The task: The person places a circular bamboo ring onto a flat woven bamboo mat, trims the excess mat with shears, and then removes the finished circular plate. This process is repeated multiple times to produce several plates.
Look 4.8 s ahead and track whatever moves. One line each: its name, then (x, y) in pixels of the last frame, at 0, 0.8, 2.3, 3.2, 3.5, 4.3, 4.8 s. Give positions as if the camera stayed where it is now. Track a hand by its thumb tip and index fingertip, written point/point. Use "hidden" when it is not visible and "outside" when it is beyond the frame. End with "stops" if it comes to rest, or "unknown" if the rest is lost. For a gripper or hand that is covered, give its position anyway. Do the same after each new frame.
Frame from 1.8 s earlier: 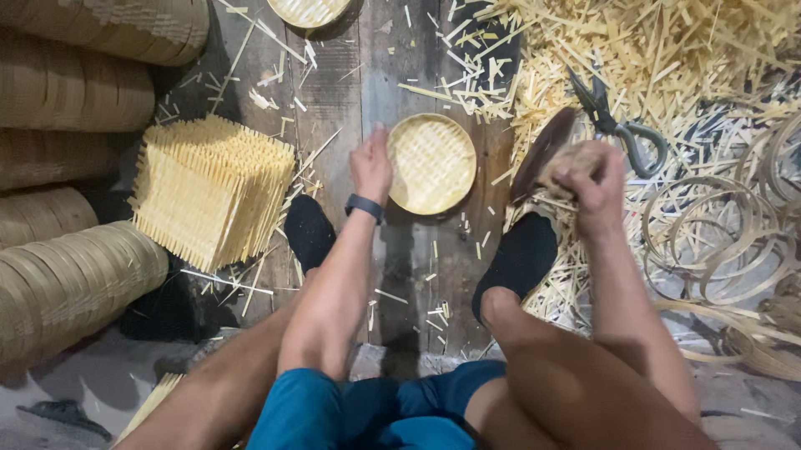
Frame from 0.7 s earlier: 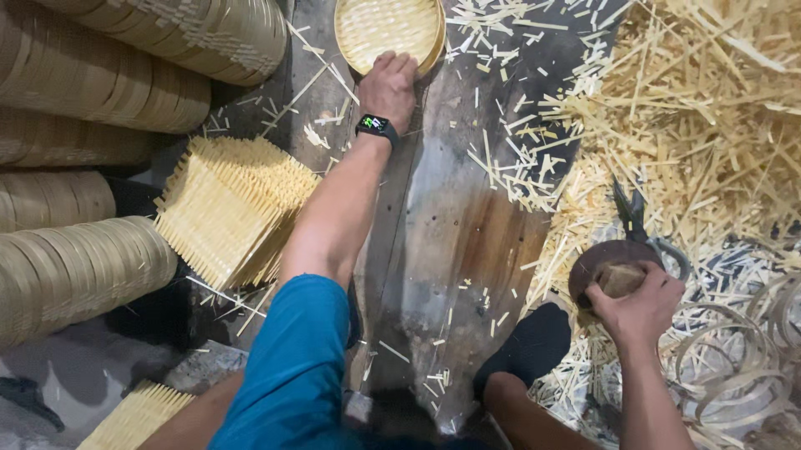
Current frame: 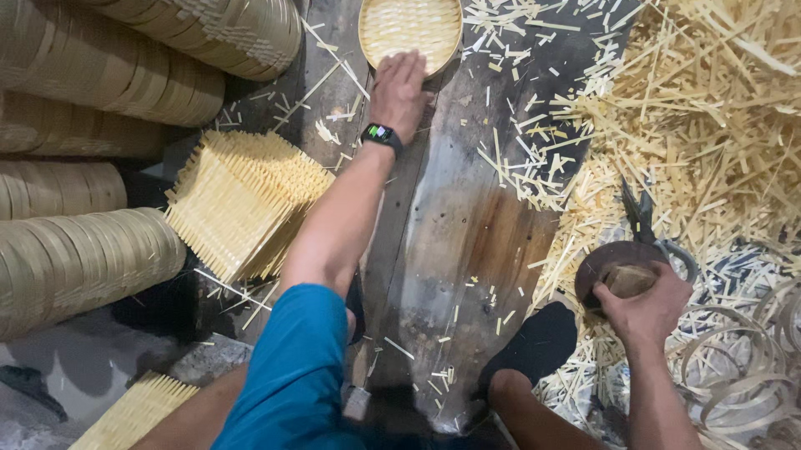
round woven bamboo plate: (411, 27) (411, 62) stops
dark round wooden mold with block handle: (622, 276) (490, 246) hidden hidden hidden hidden hidden
woven bamboo mat: (225, 212) (228, 215) (490, 257) (501, 273) stops
thin bamboo ring: hidden hidden hidden hidden (759, 410) (642, 315) (547, 434)
left hand: (415, 87)/(420, 57) (311, 222)/(277, 186) (442, 250)/(435, 235) (406, 228)/(391, 207) (407, 230)/(393, 211) (518, 281)/(551, 293) (589, 348)/(526, 333)
right hand: (600, 289)/(656, 267) (539, 278)/(529, 279) (535, 279)/(544, 272) (733, 392)/(769, 410) (754, 403)/(757, 417) (725, 365)/(698, 363) (574, 395)/(589, 395)

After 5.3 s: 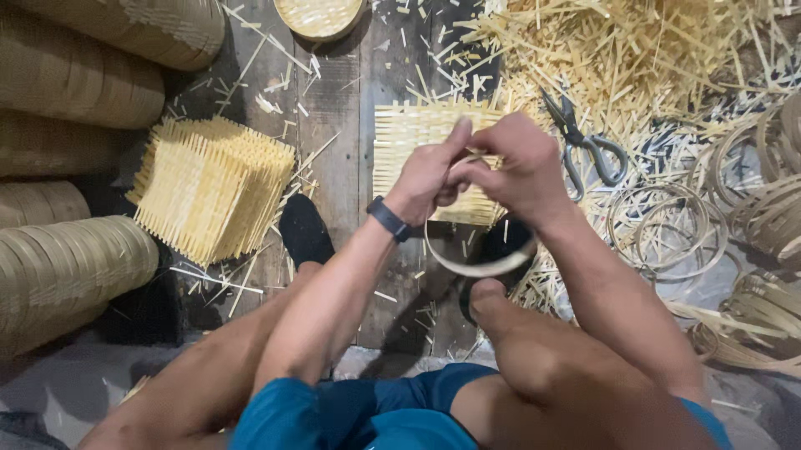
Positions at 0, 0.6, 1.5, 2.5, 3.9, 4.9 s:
woven bamboo mat: (425, 160) (425, 160) (425, 160) (425, 160) (464, 159) (450, 164)
thin bamboo ring: (482, 219) (456, 181) (442, 164) (440, 168) (460, 164) (447, 164)
left hand: (453, 126)/(466, 168) (417, 127)/(404, 148) (396, 160)/(393, 152) (396, 156)/(393, 148) (458, 121)/(457, 118) (451, 125)/(446, 121)
right hand: (464, 164)/(475, 139) (521, 131)/(531, 169) (483, 161)/(491, 154) (484, 170)/(490, 167) (441, 207)/(443, 221) (572, 82)/(576, 85)

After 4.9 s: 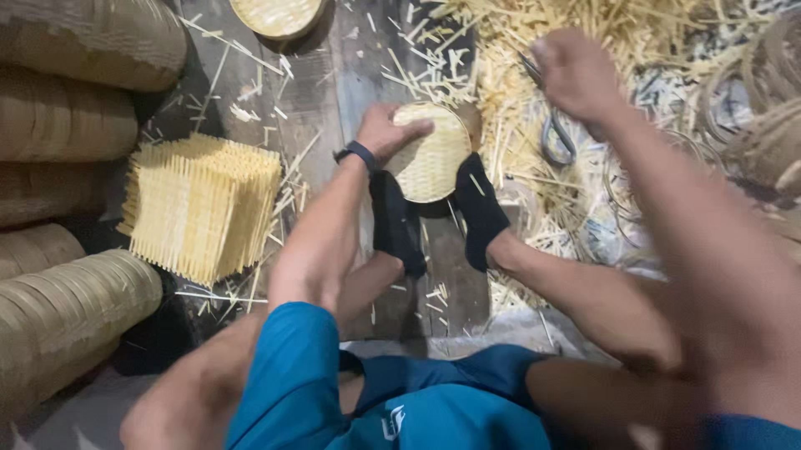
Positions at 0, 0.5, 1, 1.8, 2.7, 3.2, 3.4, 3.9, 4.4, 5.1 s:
dark round wooden mold with block handle: hidden (410, 168) (427, 127) (443, 143) stops
woven bamboo mat: (428, 153) (427, 198) (469, 132) (472, 163) (412, 118) (411, 117) (419, 111) (442, 107) (424, 101) hidden
thin bamboo ring: (427, 153) (411, 170) (427, 127) (442, 143) stops
large metal shears: (553, 112) (562, 106) (562, 145) (491, 122) (496, 123) (507, 128) (502, 128) (502, 126) (486, 122) (491, 124)
left hand: (423, 112)/(418, 109) (391, 223)/(396, 212) (443, 162)/(421, 119) (438, 181)/(450, 138) (439, 175)/(436, 115) (441, 171)/(442, 112) (441, 172)/(448, 111) (457, 164)/(415, 111) (436, 183)/(453, 117) (432, 167)/(440, 112)
right hand: (534, 44)/(541, 46) (563, 155)/(587, 123) (545, 172)/(568, 170) (513, 133)/(532, 116) (509, 132)/(531, 115) (520, 139)/(541, 139) (516, 132)/(540, 134) (514, 137)/(536, 122) (510, 135)/(533, 116) (513, 135)/(538, 122)

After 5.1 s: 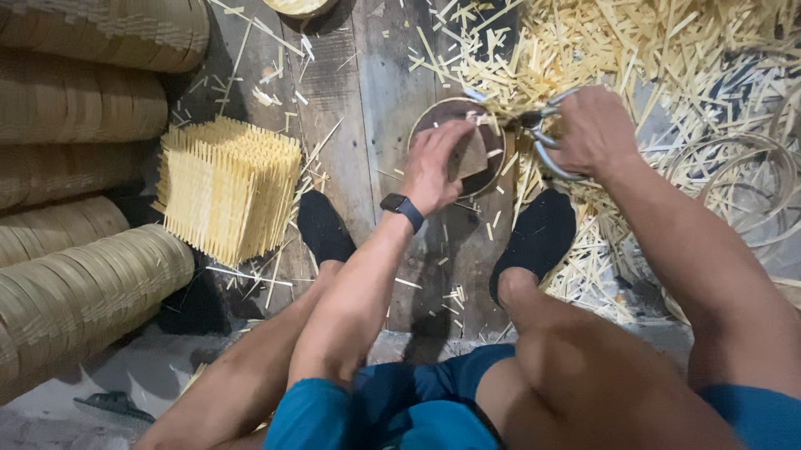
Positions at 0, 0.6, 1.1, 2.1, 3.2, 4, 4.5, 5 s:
dark round wooden mold with block handle: (462, 149) (466, 150) (464, 155) (471, 152) (554, 154) (581, 154) (558, 144) (441, 143)
woven bamboo mat: hidden hidden hidden hidden (423, 130) outside outside outside
thin bamboo ring: (458, 149) (467, 148) (468, 153) (472, 154) (423, 130) outside outside outside
large metal shears: (529, 120) (631, 82) (625, 80) stops
left hand: (451, 175)/(463, 119) (449, 107)/(437, 96) (456, 118)/(449, 106) (451, 184)/(455, 186) (396, 165)/(404, 159) outside outside (378, 138)/(370, 120)
right hand: (552, 137)/(584, 123) (606, 125)/(637, 100) (510, 137)/(522, 142) (508, 173)/(512, 181) (580, 160)/(587, 135) (593, 151)/(608, 136) (573, 142)/(577, 115) (471, 145)/(476, 126)

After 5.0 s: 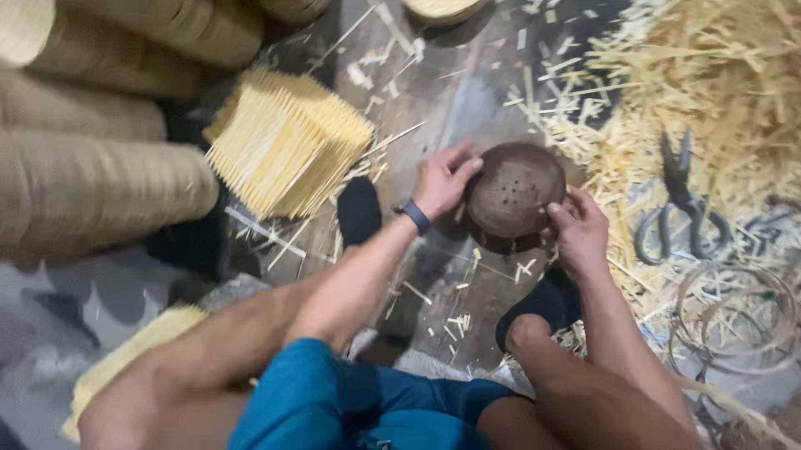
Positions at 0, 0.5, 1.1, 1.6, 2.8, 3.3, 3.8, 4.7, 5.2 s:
woven bamboo mat: (269, 150) (277, 127) (312, 118) (428, 128) (524, 205) stops
thin bamboo ring: hidden hidden hidden hidden (751, 318) (698, 283) (639, 391) (541, 253) (532, 211)
left hand: (468, 163)/(464, 143) (302, 152)/(295, 147) (283, 150)/(274, 148) (365, 136)/(341, 116) (420, 143)/(402, 126) (657, 205)/(662, 187) (604, 240)/(636, 259) (516, 175)/(508, 197) (480, 157)/(480, 161)
right hand: (555, 204)/(561, 190) (561, 226)/(554, 228) (559, 228)/(551, 230) (591, 212)/(571, 207) (773, 337)/(792, 353) outside (652, 303)/(680, 303) (643, 217)/(636, 253) (599, 219)/(605, 216)

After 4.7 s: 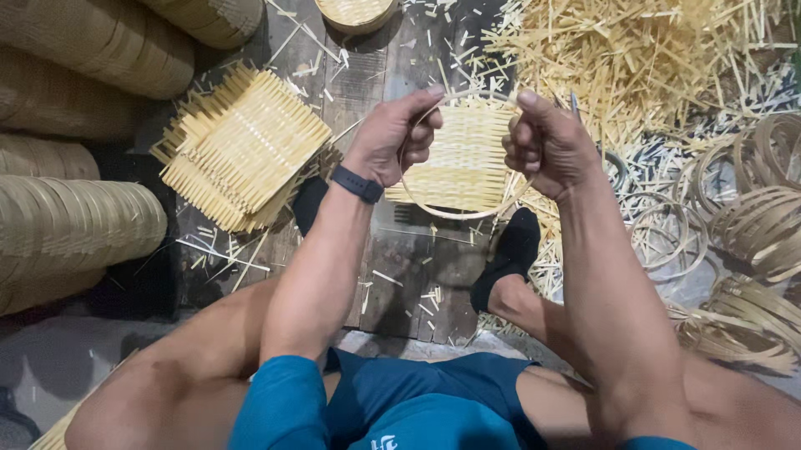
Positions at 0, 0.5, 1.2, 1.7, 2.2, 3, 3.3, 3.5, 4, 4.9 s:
dark round wooden mold with block handle: hidden hidden hidden hidden hidden hidden hidden hidden (449, 122) (462, 139)
large metal shears: (588, 140) (588, 140) (588, 140) (588, 140) (588, 140) (588, 140) (588, 140) (588, 140) (588, 140) (561, 183)
woven bamboo mat: (457, 156) (457, 156) (457, 156) (457, 156) (457, 156) (462, 137) (451, 155) (445, 155) (481, 144) (504, 150)
thin bamboo ring: (466, 154) (454, 143) (448, 159) (446, 163) (450, 166) (456, 148) (449, 155) (445, 157) (453, 134) (471, 131)
left hand: (429, 90)/(428, 114) (400, 105)/(401, 111) (403, 155)/(398, 148) (403, 154)/(399, 149) (408, 149)/(401, 143) (446, 103)/(448, 104) (446, 107)/(440, 113) (442, 108)/(436, 116) (439, 171)/(449, 157) (468, 163)/(464, 109)
right hand: (527, 97)/(532, 131) (505, 134)/(509, 133) (488, 156)/(494, 152) (490, 157)/(495, 154) (495, 156)/(501, 158) (467, 132)/(478, 120) (460, 104)/(466, 116) (460, 108)/(461, 125) (637, 172)/(647, 181) (545, 201)/(564, 211)

